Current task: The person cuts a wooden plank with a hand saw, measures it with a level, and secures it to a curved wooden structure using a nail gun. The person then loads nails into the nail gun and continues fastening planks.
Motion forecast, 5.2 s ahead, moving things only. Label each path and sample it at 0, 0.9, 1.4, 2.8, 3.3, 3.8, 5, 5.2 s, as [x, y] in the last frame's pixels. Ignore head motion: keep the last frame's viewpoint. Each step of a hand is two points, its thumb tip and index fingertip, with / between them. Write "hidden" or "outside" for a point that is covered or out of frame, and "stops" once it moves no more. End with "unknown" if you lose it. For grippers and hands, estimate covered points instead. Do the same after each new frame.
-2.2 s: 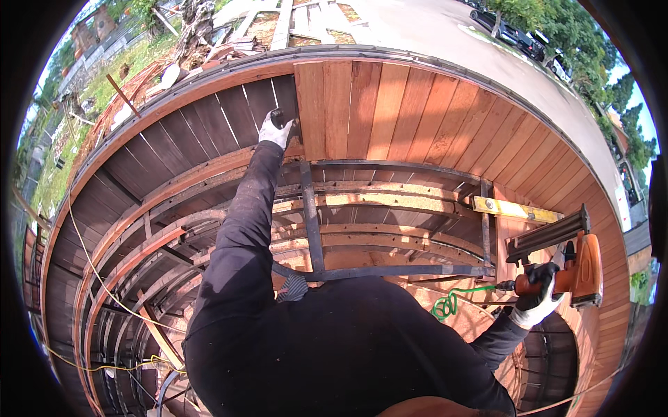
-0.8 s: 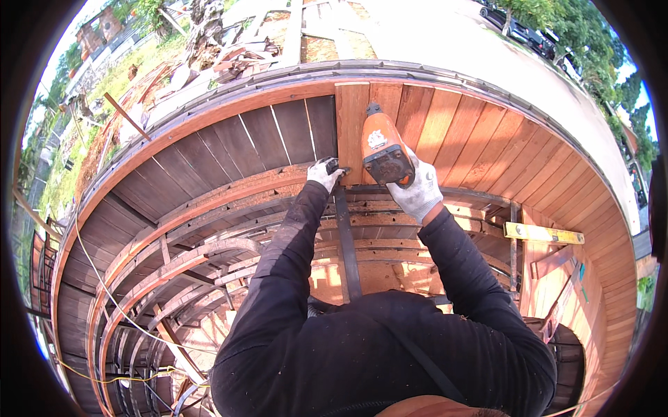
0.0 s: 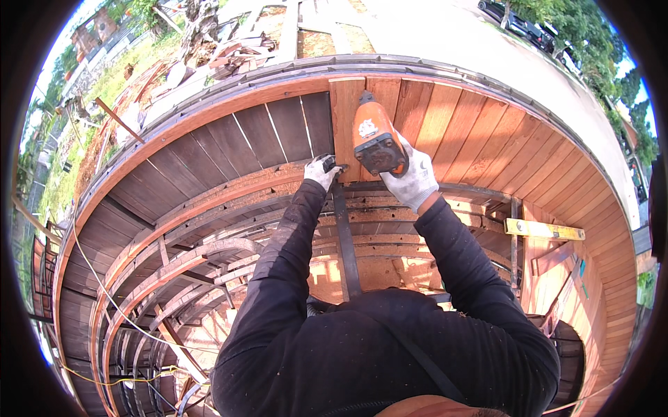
orange pneumatic nail gun: [377, 138] [375, 135] [374, 136] [373, 135] [374, 135] [374, 135] [381, 151] [422, 197]

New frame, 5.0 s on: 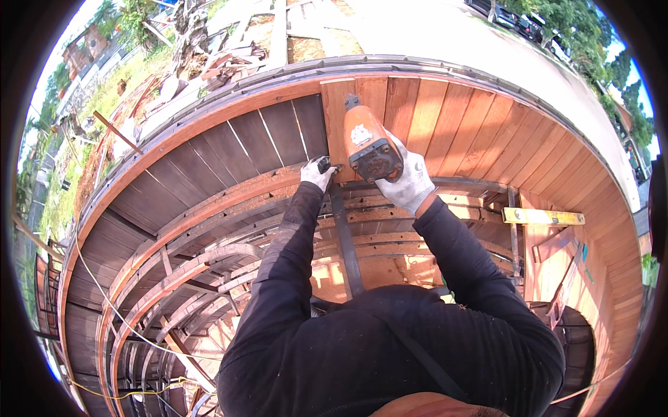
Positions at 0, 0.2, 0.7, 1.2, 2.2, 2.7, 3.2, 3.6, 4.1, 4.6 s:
orange pneumatic nail gun: [371, 143] [415, 185] [527, 264] [517, 291] [550, 371] [544, 389] outside [525, 415] [563, 385] [599, 313]
long green coiled air hose: hidden hidden [476, 380] [490, 391] [505, 404] [526, 416] outside [502, 415] [524, 416] [538, 376]
left hand: [335, 167]/[329, 159] [331, 164]/[324, 155] [319, 158]/[313, 150] [374, 198]/[370, 183] [519, 366]/[524, 362] [503, 361]/[499, 358] [522, 380]/[523, 379] [530, 400]/[529, 394] [571, 312]/[580, 294] [564, 307]/[576, 293]
right hand: [373, 170]/[380, 130] [415, 212]/[430, 170] [503, 278]/[507, 273] [496, 306]/[499, 299] [547, 374]/[545, 373] [554, 384]/[550, 384] outside outside [560, 386]/[562, 381] [593, 322]/[601, 311]

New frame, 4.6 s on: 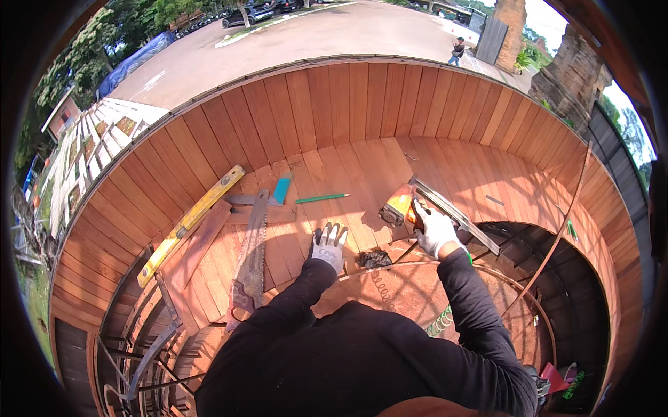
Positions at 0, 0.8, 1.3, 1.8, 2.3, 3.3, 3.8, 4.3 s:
orange pneumatic nail gun: [415, 208] [390, 204] stops
long green coiled air hose: [441, 321] [411, 311] [452, 338] stops
left hand: [345, 259]/[344, 229] [342, 258]/[338, 228] [343, 257]/[338, 225] [405, 352]/[413, 338] [406, 352]/[403, 344] outside [550, 391]/[548, 392] [610, 336]/[613, 330]
right hand: [417, 229]/[416, 202] [429, 267]/[435, 251] [410, 385]/[409, 386] [411, 408]/[413, 405] outside outside outside [560, 402]/[557, 403]

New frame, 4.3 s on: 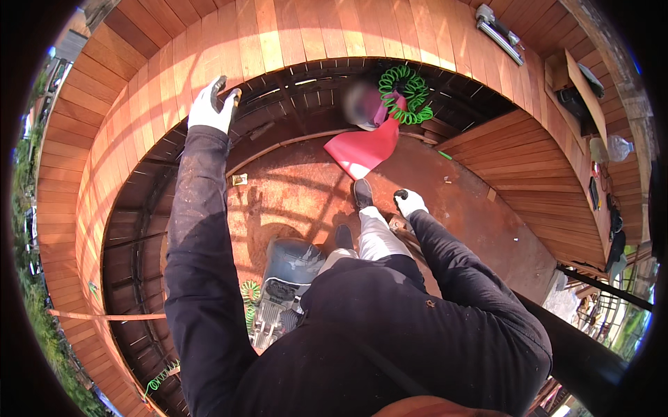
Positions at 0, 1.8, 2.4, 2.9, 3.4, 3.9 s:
short silver nail strip: hidden hidden [323, 179] [321, 226] [321, 277] [321, 325]
left hand: [234, 93]/[222, 79] [219, 52]/[218, 46] [256, 56]/[240, 50] [321, 306]/[324, 309] [378, 305]/[382, 304] [342, 353]/[335, 344]
right hand: [395, 196]/[397, 196] [372, 95]/[370, 92] [334, 160]/[331, 159] [394, 149]/[393, 149] [328, 175]/[320, 176] [314, 321]/[310, 322]

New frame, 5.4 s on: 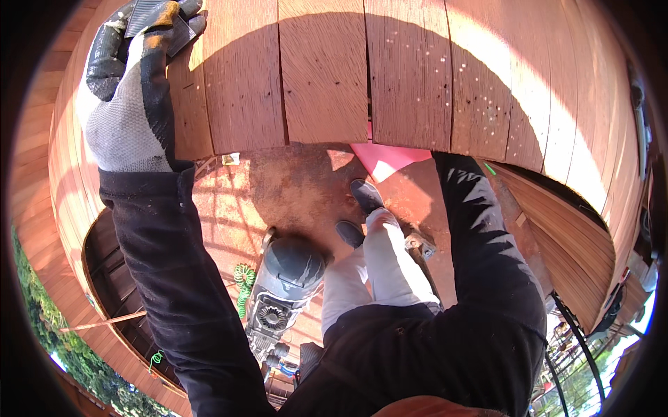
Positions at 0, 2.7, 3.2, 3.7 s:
right hand: [419, 121]/[433, 117] [409, 92]/[412, 88] [403, 94]/[405, 88] [424, 113]/[430, 110]

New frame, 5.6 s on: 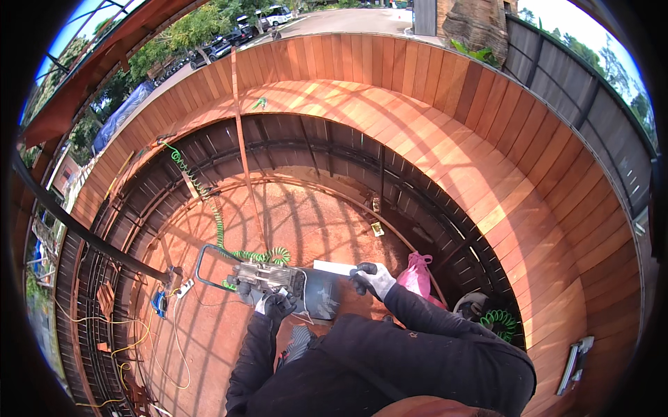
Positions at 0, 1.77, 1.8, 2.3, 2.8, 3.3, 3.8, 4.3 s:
short silver nail strip: [254, 295] [325, 310] [322, 310] [217, 330] [178, 351] hidden hidden hidden
long silver nail strip: [335, 268] [343, 318] [341, 318] [227, 334] [182, 350] [145, 297] [136, 273] [147, 249]
left hand: [277, 298]/[280, 295] [335, 330]/[334, 312] [332, 329]/[330, 311] [215, 331]/[226, 327] [177, 349]/[184, 348] [147, 330]/[152, 337] [143, 320]/[147, 328] [141, 291]/[144, 297]
right hand: [354, 272]/[351, 276] [351, 321]/[347, 325] [348, 321]/[344, 324] [232, 340]/[238, 339] [182, 351]/[191, 351] [147, 302]/[152, 306] [138, 275]/[140, 279] [146, 254]/[147, 257]

